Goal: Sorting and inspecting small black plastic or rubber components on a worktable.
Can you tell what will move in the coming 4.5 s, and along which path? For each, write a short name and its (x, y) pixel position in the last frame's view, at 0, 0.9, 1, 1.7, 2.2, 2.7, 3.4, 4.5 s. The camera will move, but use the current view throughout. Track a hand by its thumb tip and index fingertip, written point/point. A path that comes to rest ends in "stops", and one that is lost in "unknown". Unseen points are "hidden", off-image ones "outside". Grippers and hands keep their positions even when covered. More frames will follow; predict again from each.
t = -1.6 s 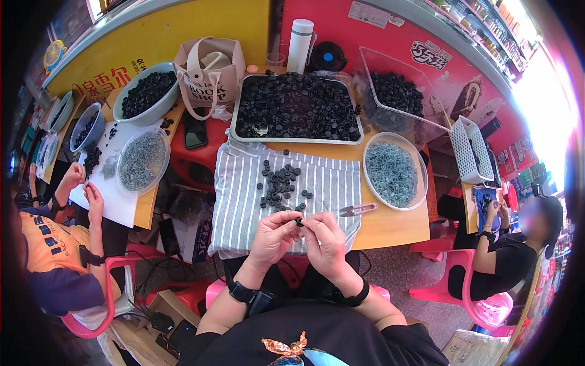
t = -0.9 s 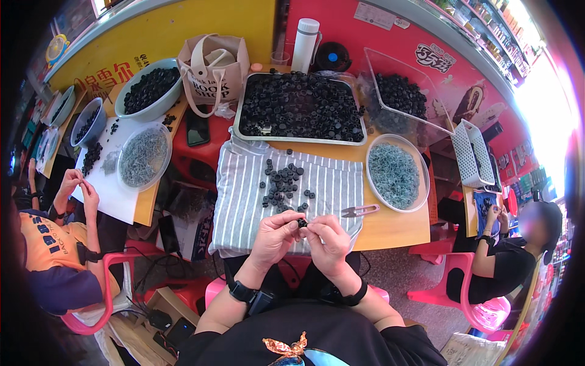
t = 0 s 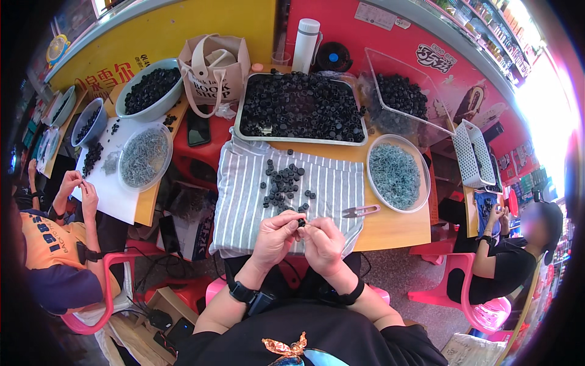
left hand: (295, 224)/(304, 216) (305, 234)/(309, 221) (305, 234)/(309, 221) (301, 233)/(303, 209) (310, 233)/(317, 224) (312, 234)/(319, 228) (302, 226)/(309, 221) (308, 233)/(309, 218)
right hand: (303, 230)/(306, 229) (300, 228)/(312, 230) (300, 228)/(312, 231) (309, 228)/(307, 215) (364, 145)/(366, 136) (299, 188)/(297, 181) (324, 205)/(325, 205) (324, 215)/(324, 210)

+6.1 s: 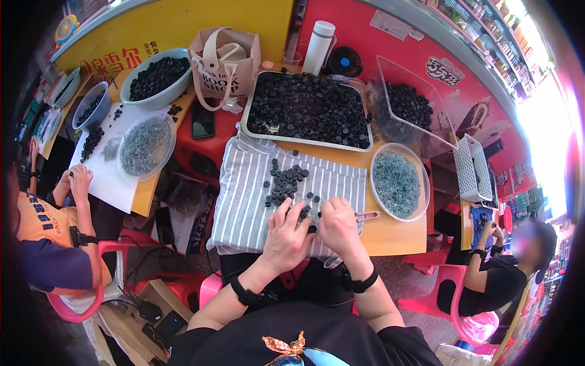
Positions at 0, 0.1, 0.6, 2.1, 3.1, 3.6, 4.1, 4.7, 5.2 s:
left hand: (311, 236)/(310, 220) (312, 236)/(310, 220) (311, 236)/(311, 219) (311, 242)/(317, 239) (304, 234)/(309, 227) (307, 235)/(311, 226) (306, 234)/(310, 226) (307, 232)/(312, 229) (310, 241)/(316, 229)
right hand: (325, 214)/(325, 213) (324, 216)/(323, 215) (325, 222)/(321, 211) (327, 228)/(327, 224) (316, 239)/(320, 234) (315, 239)/(320, 235) (311, 242)/(318, 238) (311, 240)/(315, 238) (312, 237)/(320, 233)

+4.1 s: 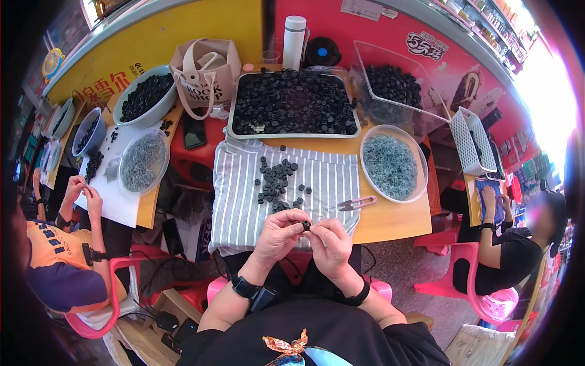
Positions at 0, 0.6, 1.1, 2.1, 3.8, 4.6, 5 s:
left hand: (301, 226)/(305, 218) (302, 224)/(307, 221) (306, 233)/(311, 220) (313, 234)/(320, 225) (296, 219)/(304, 206) (293, 215)/(301, 207) (293, 215)/(301, 208)
right hand: (307, 233)/(313, 229) (308, 232)/(310, 229) (309, 229)/(315, 224) (397, 115)/(401, 104) (327, 210)/(326, 204) (325, 215)/(324, 210) (336, 211)/(336, 209)

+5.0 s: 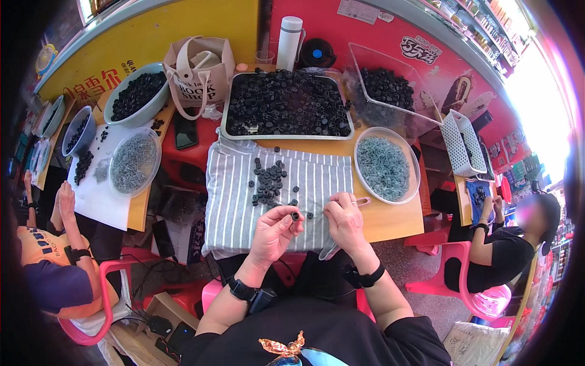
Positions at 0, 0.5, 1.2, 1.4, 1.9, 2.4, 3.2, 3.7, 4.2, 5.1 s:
left hand: (287, 217)/(294, 210) (286, 217)/(294, 209) (287, 217)/(294, 209) (287, 217)/(294, 209) (285, 217)/(294, 209) (284, 218)/(293, 209) (290, 224)/(294, 212) (291, 225)/(295, 213) stops
right hand: (328, 213)/(329, 210) (318, 214)/(317, 212) (316, 219)/(312, 216) (314, 220)/(312, 218) (313, 223)/(308, 215) (312, 222)/(313, 209) (304, 226)/(308, 219) (301, 227)/(305, 222) (299, 228)/(306, 225) (297, 230)/(303, 229)

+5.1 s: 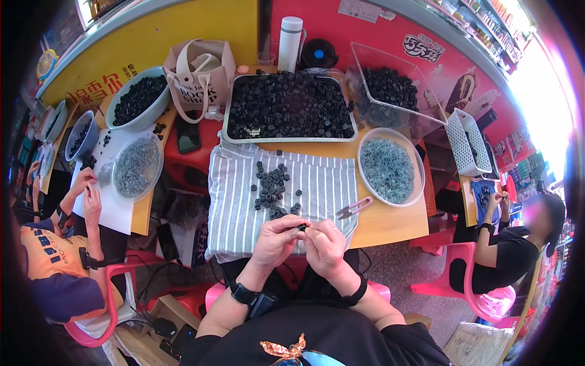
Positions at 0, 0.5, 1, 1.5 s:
left hand: (297, 233)/(302, 222) (297, 235)/(304, 218) (300, 230)/(303, 212) (305, 234)/(309, 212)
right hand: (301, 234)/(307, 233) (300, 228)/(311, 225) (303, 224)/(309, 216) (350, 183)/(357, 179)

